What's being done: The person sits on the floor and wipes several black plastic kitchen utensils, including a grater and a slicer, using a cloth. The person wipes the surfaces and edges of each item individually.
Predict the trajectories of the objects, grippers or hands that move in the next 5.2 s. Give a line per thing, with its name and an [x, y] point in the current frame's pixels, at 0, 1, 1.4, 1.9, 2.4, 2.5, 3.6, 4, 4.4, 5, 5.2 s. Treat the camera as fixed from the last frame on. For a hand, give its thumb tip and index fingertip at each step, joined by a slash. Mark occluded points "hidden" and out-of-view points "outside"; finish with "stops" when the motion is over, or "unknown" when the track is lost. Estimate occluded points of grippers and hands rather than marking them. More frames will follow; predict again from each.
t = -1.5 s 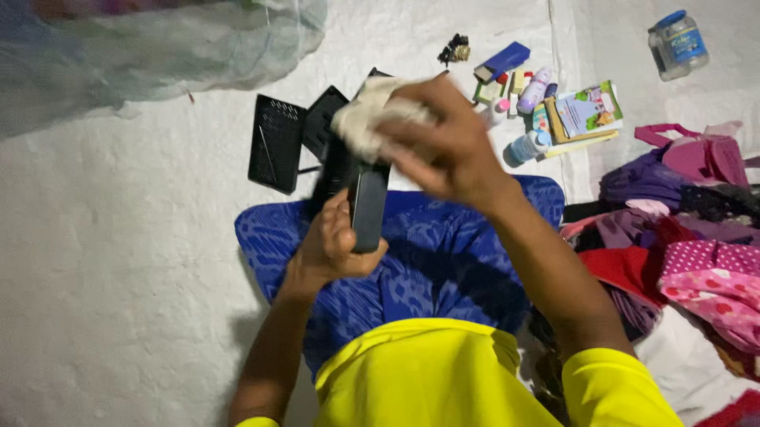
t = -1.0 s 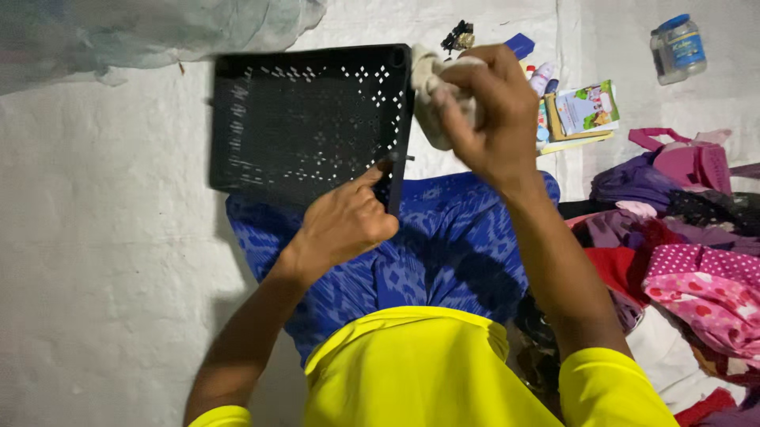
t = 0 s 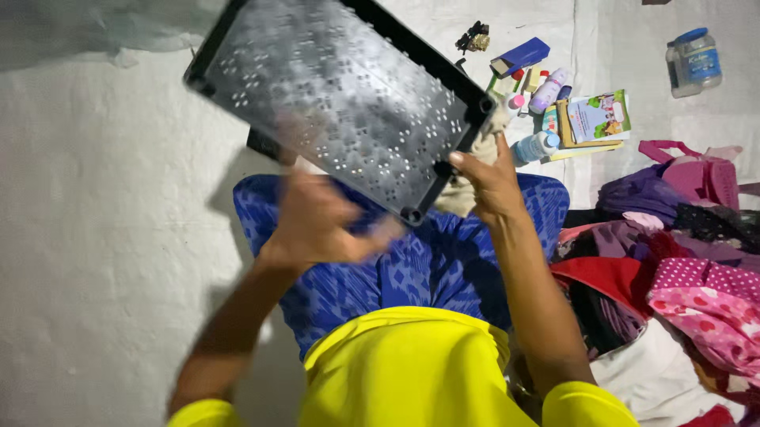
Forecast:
large black perforated plastic tray: [338, 97] [384, 124] [383, 147] [392, 154] [395, 157] [397, 164] [405, 171] [356, 132] [346, 103] [339, 100] [339, 101]
beige wiping cloth: [475, 160] [370, 128] [374, 174] [362, 157] [354, 147] [357, 163] [354, 127] [406, 131] [387, 163] [392, 189] [397, 184]
left hand: [375, 223]/[350, 204] [348, 180]/[327, 149] [316, 170]/[298, 142] [336, 173]/[315, 140] [344, 176]/[331, 148] [343, 175]/[339, 148] [355, 180]/[341, 149] [304, 156]/[278, 119] [289, 141]/[261, 108] [256, 60]/[260, 48] [259, 61]/[262, 49]
right hand: [451, 158]/[470, 118] [386, 86]/[383, 79] [375, 166]/[373, 154] [375, 180]/[376, 138] [361, 156]/[347, 131] [361, 173]/[343, 149] [357, 171]/[339, 136] [399, 162]/[395, 123] [381, 190]/[365, 169] [391, 232]/[382, 207] [391, 223]/[383, 202]

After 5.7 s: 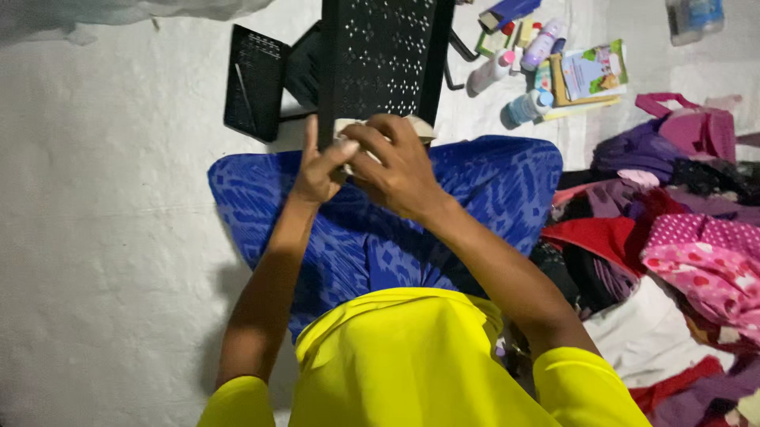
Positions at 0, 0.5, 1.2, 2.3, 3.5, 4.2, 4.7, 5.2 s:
large black perforated plastic tray: [382, 59] [387, 83] [398, 96] [413, 99] [418, 95] [381, 77] [370, 71] [350, 57]
beige wiping cloth: [380, 133] [404, 125] [456, 52] [411, 53] [453, 66] [397, 128] [382, 128] [387, 108]
left hand: [343, 145]/[329, 109] [320, 159]/[324, 114] [322, 183]/[332, 137] [339, 186]/[345, 139] [360, 201]/[362, 158] [338, 184]/[335, 131] [327, 176]/[331, 134] [309, 164]/[303, 125]
right hand: [353, 174]/[347, 152] [403, 149]/[394, 137] [449, 76]/[451, 33] [390, 114]/[387, 74] [442, 36]/[459, 10] [395, 121]/[404, 106] [382, 116]/[390, 81] [499, 276]/[509, 203]

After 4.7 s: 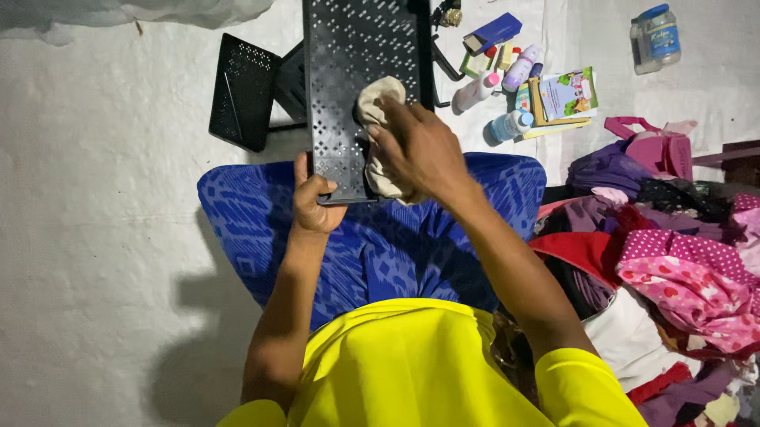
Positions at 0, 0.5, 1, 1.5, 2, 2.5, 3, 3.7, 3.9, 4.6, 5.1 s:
large black perforated plastic tray: [370, 83] [353, 69] [337, 41] [371, 59] [357, 54] [362, 63] [378, 90] [384, 99] [372, 141] [399, 149] [397, 159]
beige wiping cloth: [384, 136] [387, 118] [373, 96] [397, 112] [379, 126] [389, 97] [389, 76] [387, 134] [400, 184] [430, 131] [420, 161]
left hand: [327, 183]/[331, 142] [310, 171]/[305, 133] [297, 154]/[291, 108] [322, 148]/[324, 103] [295, 158]/[293, 108] [290, 169]/[302, 119] [297, 191]/[314, 141] [328, 202]/[329, 168] [289, 129]/[289, 109] [326, 172]/[338, 137] [320, 176]/[336, 143]
right hand: [384, 126]/[392, 92] [510, 274]/[519, 204] [544, 333]/[541, 268] [472, 263]/[462, 209] [407, 201]/[409, 143] [381, 150]/[375, 110] [361, 141]/[355, 103] [416, 108]/[451, 43] [411, 134]/[421, 62] [387, 87]/[393, 75] [337, 161]/[325, 144]

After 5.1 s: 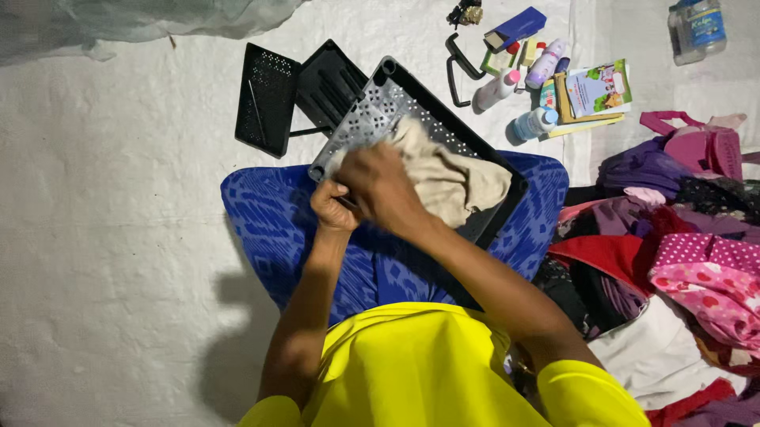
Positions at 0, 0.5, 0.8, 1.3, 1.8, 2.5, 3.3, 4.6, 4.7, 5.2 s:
large black perforated plastic tray: [416, 172] [420, 169] [418, 172] [412, 176] [408, 165] [397, 154] [418, 164] [420, 160] [421, 164] [403, 158]
beige wiping cloth: [437, 176] [439, 172] [440, 172] [423, 171] [421, 162] [427, 164] [451, 185] [444, 197] [425, 211] [377, 164]
left hand: [340, 189]/[356, 157] [343, 187]/[357, 162] [339, 190]/[355, 158] [350, 183]/[362, 167] [354, 182]/[355, 152] [339, 196]/[340, 155] [347, 191]/[355, 156] [347, 189]/[360, 154] [343, 189]/[356, 155] [330, 180]/[345, 154]
right hand: [356, 177]/[343, 161] [359, 178]/[345, 158] [357, 175]/[346, 157] [348, 192]/[321, 174] [349, 179]/[328, 166] [376, 115]/[381, 86] [378, 129]/[370, 106] [365, 194]/[348, 170] [379, 173]/[366, 149] [440, 155]/[433, 127]

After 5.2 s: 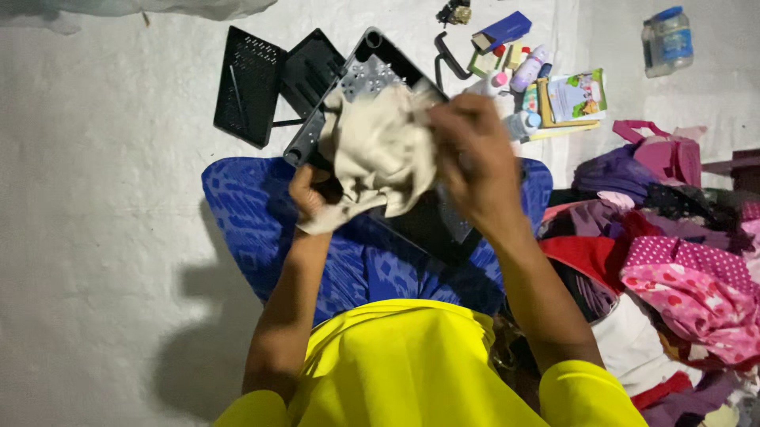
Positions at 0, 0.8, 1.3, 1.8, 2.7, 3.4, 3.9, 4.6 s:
large black perforated plastic tray: [398, 148] [401, 152] [404, 145] [411, 155] [424, 142] [436, 156] [442, 149] [430, 145]
beige wiping cloth: [380, 152] [352, 180] [440, 144] [411, 139] [349, 168] [351, 159] [393, 132] [463, 115]
left hand: [323, 168]/[339, 142] [321, 175]/[335, 147] [318, 210]/[326, 171] [326, 185]/[317, 175] [329, 185]/[325, 176] [353, 183]/[355, 156] [355, 186]/[345, 166] [338, 193]/[331, 185]
right hand: [444, 144]/[439, 116] [375, 172]/[371, 154] [463, 112]/[463, 82] [418, 127]/[415, 94] [359, 181]/[359, 167] [371, 173]/[360, 149] [400, 146]/[390, 125] [489, 80]/[499, 59]

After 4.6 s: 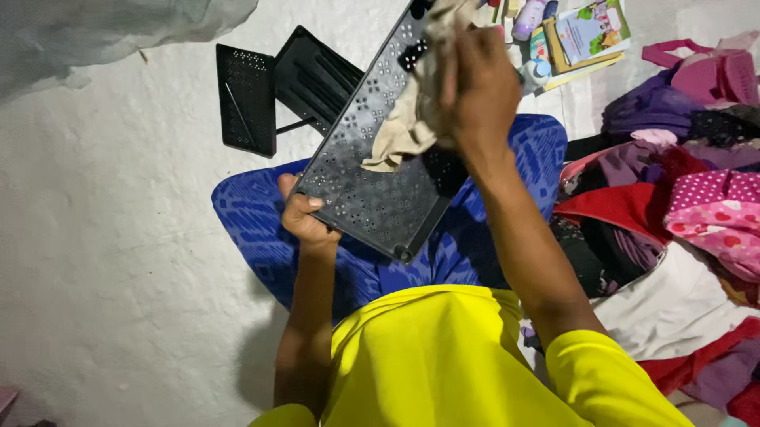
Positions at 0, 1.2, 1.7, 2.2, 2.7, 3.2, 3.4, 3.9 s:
large black perforated plastic tray: [398, 136] [413, 120] [439, 105] [430, 120] [446, 113] [437, 135] [416, 137] [418, 138]
beige wiping cloth: [418, 101] [385, 158] [365, 154] [455, 119] [393, 146] [368, 161] [400, 135] [382, 138]
left hand: [312, 203]/[305, 197] [315, 180]/[306, 175] [363, 123]/[350, 119] [368, 110]/[346, 108] [359, 117]/[347, 119] [345, 125]/[338, 128] [320, 136]/[315, 137] [327, 139]/[318, 138]
right hand: [437, 58]/[442, 33] [393, 142]/[390, 114] [380, 176]/[367, 150] [477, 91]/[478, 80] [393, 154]/[383, 131] [387, 179]/[368, 157] [411, 125]/[401, 97] [401, 120]/[393, 91]

